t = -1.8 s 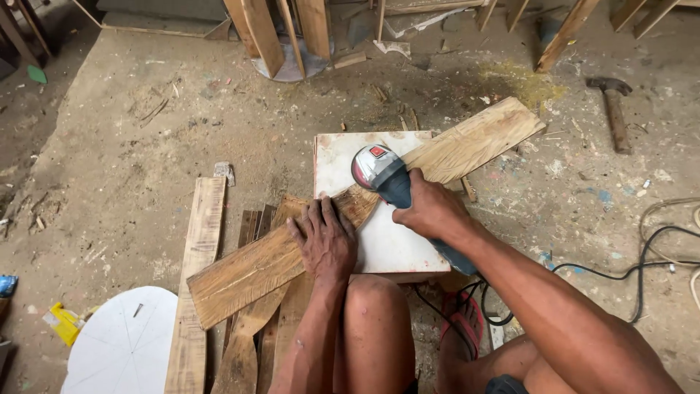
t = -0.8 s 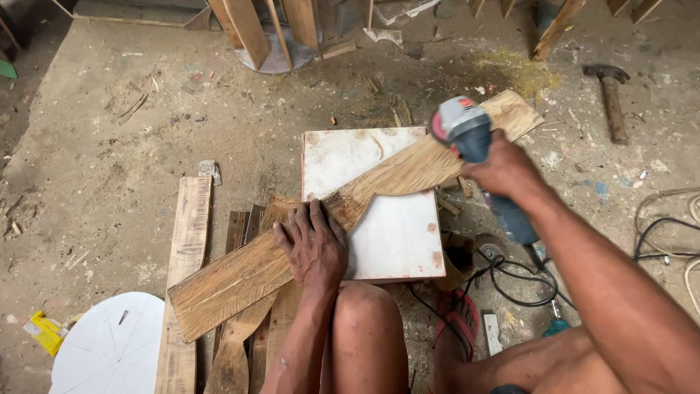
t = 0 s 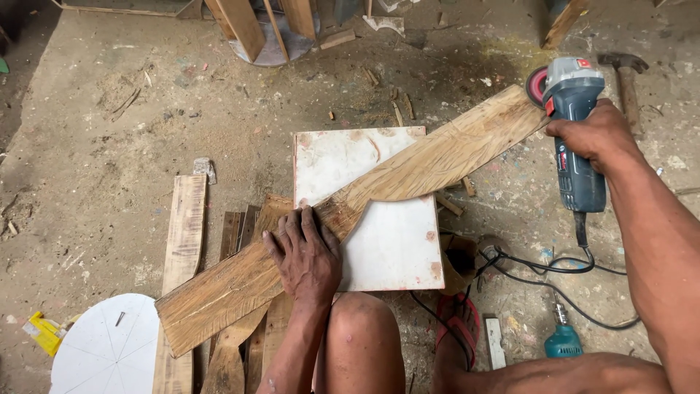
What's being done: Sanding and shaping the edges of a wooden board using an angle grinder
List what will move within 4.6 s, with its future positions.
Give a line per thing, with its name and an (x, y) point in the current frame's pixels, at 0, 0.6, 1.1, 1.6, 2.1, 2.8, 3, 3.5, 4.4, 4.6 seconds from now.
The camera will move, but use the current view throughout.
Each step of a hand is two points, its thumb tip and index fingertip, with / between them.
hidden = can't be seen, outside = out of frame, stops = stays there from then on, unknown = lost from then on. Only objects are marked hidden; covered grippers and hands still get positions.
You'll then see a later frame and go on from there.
blue and silver angle grinder: (574, 131) (592, 114) (577, 126) (574, 136) (496, 171) (477, 193) (532, 167) (574, 142) (500, 195) (456, 222)
right hand: (551, 131)/(568, 126) (573, 115)/(588, 111) (556, 123)/(569, 126) (552, 132)/(565, 133) (459, 181)/(491, 153) (449, 199)/(473, 174) (496, 174)/(526, 154) (548, 141)/(567, 136) (471, 198)/(498, 176) (422, 230)/(449, 203)

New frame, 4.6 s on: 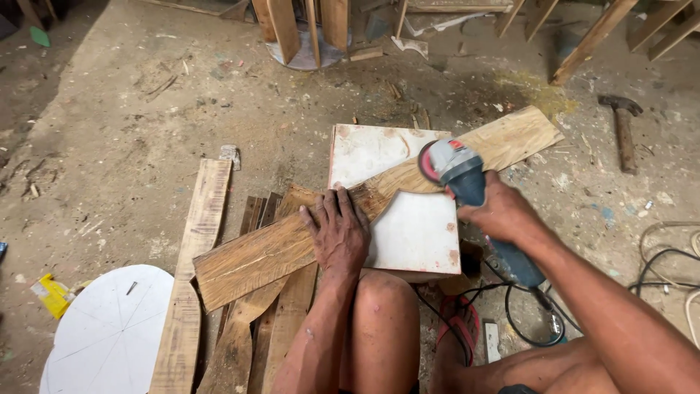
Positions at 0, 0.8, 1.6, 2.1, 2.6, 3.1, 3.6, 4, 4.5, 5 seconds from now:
blue and silver angle grinder: (481, 210) (585, 190) (619, 178) (606, 178) (597, 170) (557, 193) (507, 216) (562, 208) (443, 215) (536, 177)
right hand: (450, 214)/(475, 195) (561, 185)/(579, 176) (601, 173)/(610, 167) (587, 171)/(596, 172) (576, 165)/(594, 168) (526, 194)/(558, 180) (482, 216)/(510, 196) (538, 206)/(565, 191) (424, 222)/(446, 202) (519, 172)/(523, 174)

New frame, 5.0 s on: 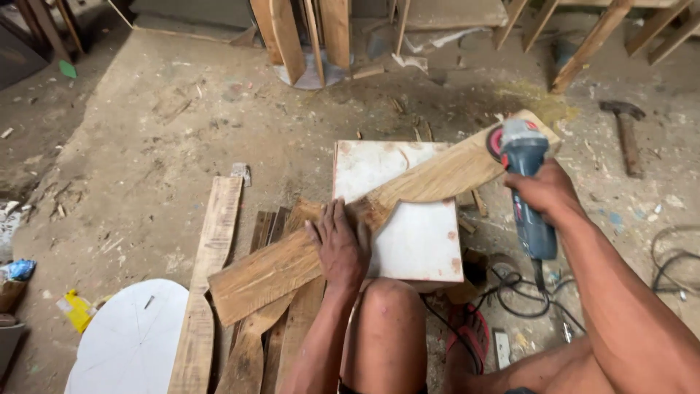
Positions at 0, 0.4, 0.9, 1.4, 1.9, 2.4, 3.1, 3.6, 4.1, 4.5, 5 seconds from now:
blue and silver angle grinder: (528, 186) (530, 190) (520, 202) (466, 222) (376, 242) (479, 218) (420, 227) (360, 233) (365, 231) (367, 231) (428, 218)
notched wooden board with textured grain: (386, 198) (394, 199) (477, 182) (475, 180) (463, 181) (476, 180) (469, 181) (462, 183) (462, 182) stops
left hand: (365, 224)/(338, 201) (246, 286)/(232, 283) (333, 236)/(327, 242) (333, 236)/(326, 241) (331, 240)/(323, 246) (327, 241)/(325, 243) (334, 250)/(327, 233) stops
right hand: (511, 182)/(516, 183) (516, 195)/(529, 181) (502, 199)/(523, 174) (438, 224)/(463, 202) (358, 251)/(377, 223) (452, 220)/(476, 200) (398, 229)/(420, 204) (337, 242)/(358, 212) (342, 239)/(364, 211) (344, 241)/(368, 215) (404, 221)/(431, 197)

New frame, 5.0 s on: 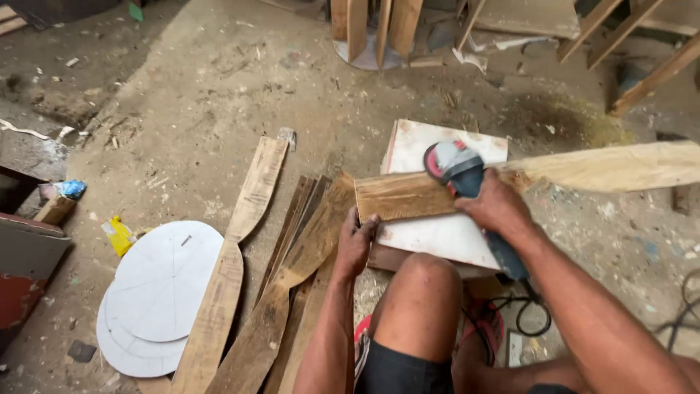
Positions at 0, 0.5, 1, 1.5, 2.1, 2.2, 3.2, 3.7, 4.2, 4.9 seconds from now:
blue and silver angle grinder: (479, 206) (576, 205) (465, 208) (519, 208) (498, 210) (484, 210) (538, 214) (543, 223) (408, 213) (413, 212)
notched wooden board with textured grain: (532, 172) (533, 177) (534, 172) (537, 170) (537, 167) (538, 167) (548, 171) (551, 178) (532, 172) (535, 177)
left hand: (380, 219)/(377, 206) (376, 219)/(376, 208) (377, 221)/(371, 204) (376, 220)/(368, 204) (379, 219)/(363, 195) (381, 218)/(365, 193) (364, 215)/(361, 200) (368, 217)/(365, 202) (365, 215)/(364, 200) (368, 219)/(369, 205)
right hand: (456, 204)/(484, 187) (553, 199)/(568, 202) (445, 209)/(467, 190) (495, 206)/(519, 192) (478, 205)/(503, 190) (464, 209)/(490, 194) (510, 210)/(540, 196) (514, 218)/(540, 204) (393, 220)/(412, 192) (396, 216)/(415, 194)

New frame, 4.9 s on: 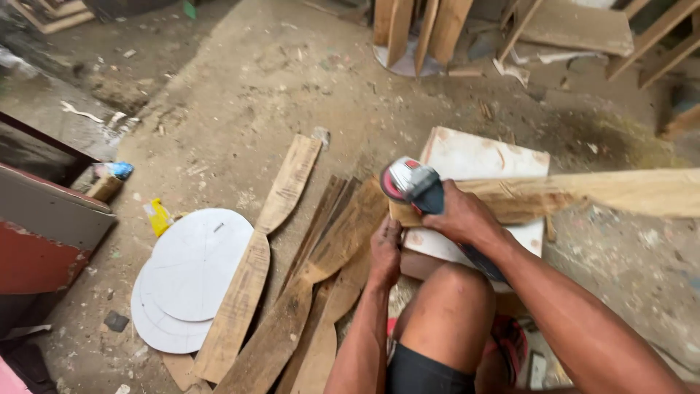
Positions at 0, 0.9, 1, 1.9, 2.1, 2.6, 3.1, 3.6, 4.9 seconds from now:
blue and silver angle grinder: (442, 216) (610, 220) (620, 222) (493, 244) (483, 241) (592, 239) (490, 237) (626, 234) (543, 250)
right hand: (424, 219)/(445, 198) (585, 211)/(615, 210) (595, 214)/(625, 212) (477, 245)/(496, 224) (462, 242)/(486, 222) (561, 231)/(599, 220) (473, 238)/(495, 215) (598, 223)/(636, 216) (527, 252)/(546, 233)

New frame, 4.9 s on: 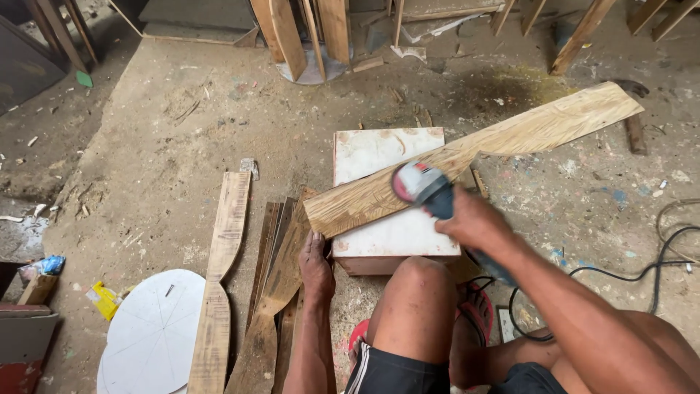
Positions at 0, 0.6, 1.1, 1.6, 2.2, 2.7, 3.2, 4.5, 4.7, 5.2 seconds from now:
blue and silver angle grinder: (454, 219) (446, 222) (515, 187) (504, 199) (413, 233) (466, 202) (463, 199) (512, 171) (525, 172) (607, 180)
notched wooden board with textured grain: (474, 147) (471, 145) (466, 148) (464, 152) (462, 151) (464, 151) (464, 148) (473, 145) (475, 143) (407, 157)
left hand: (318, 231)/(317, 221) (317, 232)/(315, 221) (315, 232)/(312, 221) (315, 232)/(313, 221) (312, 235)/(306, 219) (313, 234)/(307, 220) (313, 230)/(306, 216) (317, 232)/(310, 218) (320, 233)/(318, 218) (252, 301)/(226, 282)
right hand: (439, 226)/(454, 202) (431, 230)/(448, 208) (487, 189)/(519, 172) (480, 200)/(508, 182) (392, 245)/(413, 217) (438, 204)/(467, 183) (435, 202)/(467, 181) (491, 168)/(517, 157) (506, 167)/(515, 173) (626, 145)/(601, 146)

